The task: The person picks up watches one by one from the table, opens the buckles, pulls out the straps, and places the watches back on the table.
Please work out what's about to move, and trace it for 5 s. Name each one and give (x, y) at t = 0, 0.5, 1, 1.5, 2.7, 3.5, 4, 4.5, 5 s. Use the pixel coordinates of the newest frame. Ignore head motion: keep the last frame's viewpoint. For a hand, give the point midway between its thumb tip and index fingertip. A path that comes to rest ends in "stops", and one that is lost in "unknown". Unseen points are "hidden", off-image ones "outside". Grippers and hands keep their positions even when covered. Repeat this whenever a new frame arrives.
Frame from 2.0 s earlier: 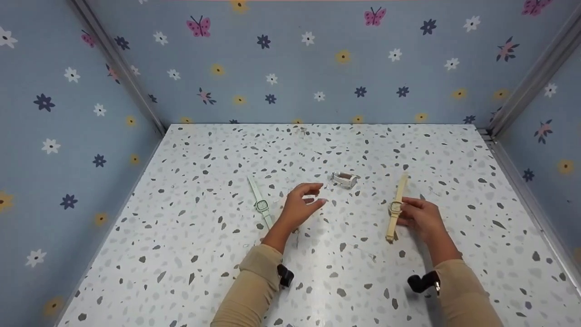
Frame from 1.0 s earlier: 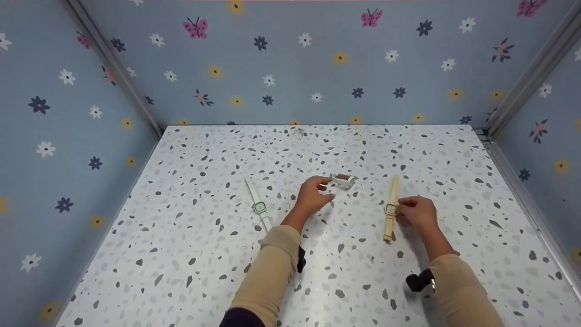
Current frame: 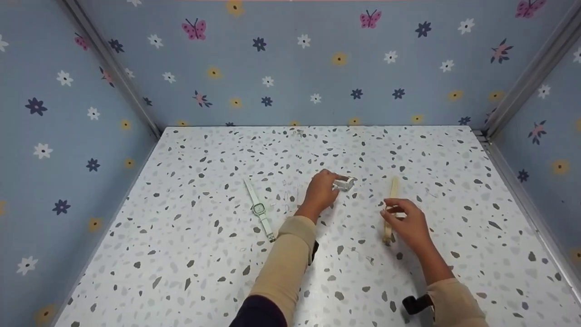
white wristwatch: (342, 183) (345, 185) (344, 188) (344, 192) (349, 200) (356, 214) (356, 211) stops
left hand: (335, 180) (336, 181) (333, 189) (333, 190) (333, 201) (340, 214) (341, 210) (341, 211) (332, 197)
right hand: (376, 202) (374, 202) (373, 202) (373, 203) (363, 207) (354, 208) (354, 207) (355, 207) (353, 211)

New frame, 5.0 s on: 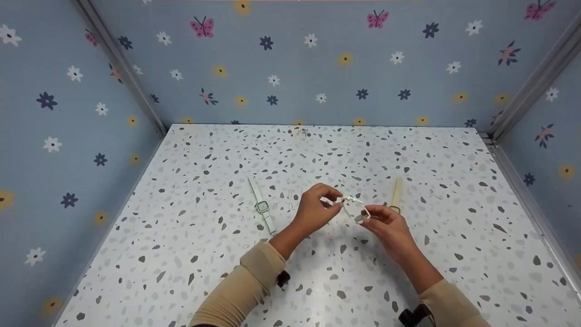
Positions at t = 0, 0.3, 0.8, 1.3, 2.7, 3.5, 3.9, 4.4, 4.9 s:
white wristwatch: (356, 209) (354, 211) (353, 216) (349, 219) (343, 216) stops
left hand: (336, 196) (336, 196) (336, 207) (335, 212) (331, 208) stops
right hand: (357, 210) (355, 213) (353, 216) (348, 218) stops

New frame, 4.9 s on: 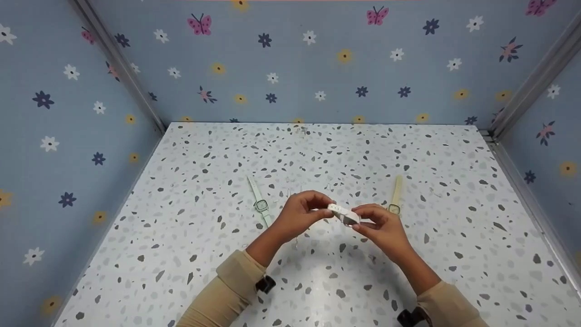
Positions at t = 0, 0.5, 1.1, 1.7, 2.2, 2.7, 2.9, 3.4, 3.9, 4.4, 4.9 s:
white wristwatch: (344, 214) (344, 219) (345, 221) (344, 217) (344, 219) (344, 222) (343, 223) (337, 225) (336, 229) stops
left hand: (327, 205) (327, 209) (327, 214) (322, 207) (327, 209) (329, 216) (329, 216) (326, 218) (326, 222) (329, 220) (334, 220)
right hand: (346, 216) (346, 218) (346, 220) (347, 218) (345, 220) (342, 224) (341, 224) (341, 221) (332, 220) stops

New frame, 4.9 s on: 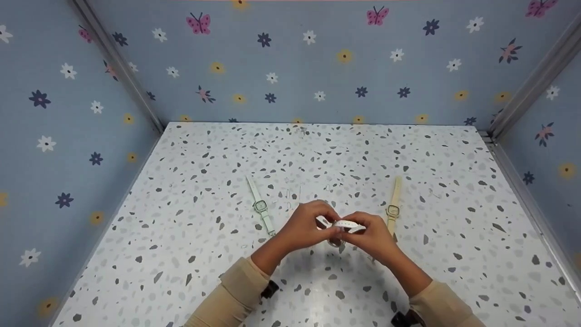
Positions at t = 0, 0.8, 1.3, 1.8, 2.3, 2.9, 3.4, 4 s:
left hand: (334, 221) (325, 213) (328, 211) (329, 212) (328, 210) (328, 208) (326, 204) (321, 197)

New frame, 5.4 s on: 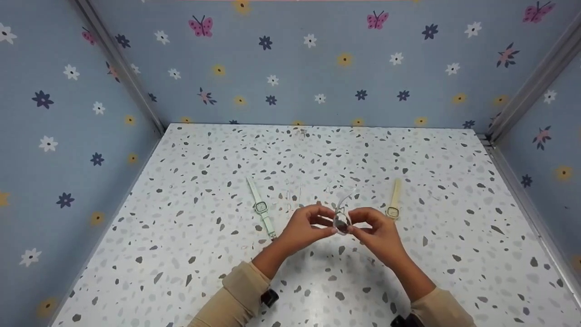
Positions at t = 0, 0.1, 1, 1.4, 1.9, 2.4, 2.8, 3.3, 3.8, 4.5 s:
white wristwatch: (341, 221) (341, 221) (339, 229) (338, 229) (337, 229) (335, 227) (333, 223) (327, 218) (327, 215) (333, 216)
left hand: (329, 219) (330, 218) (329, 223) (325, 224) (323, 223) (320, 223) (316, 219) (314, 208) (320, 202) (322, 198)

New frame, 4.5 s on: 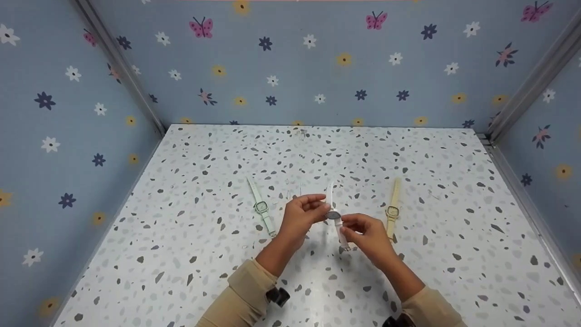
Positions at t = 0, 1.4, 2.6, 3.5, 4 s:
white wristwatch: (333, 215) (333, 214) (337, 209) (335, 203) (331, 204)
right hand: (333, 220) (332, 224) (342, 233) (361, 216) (368, 211)

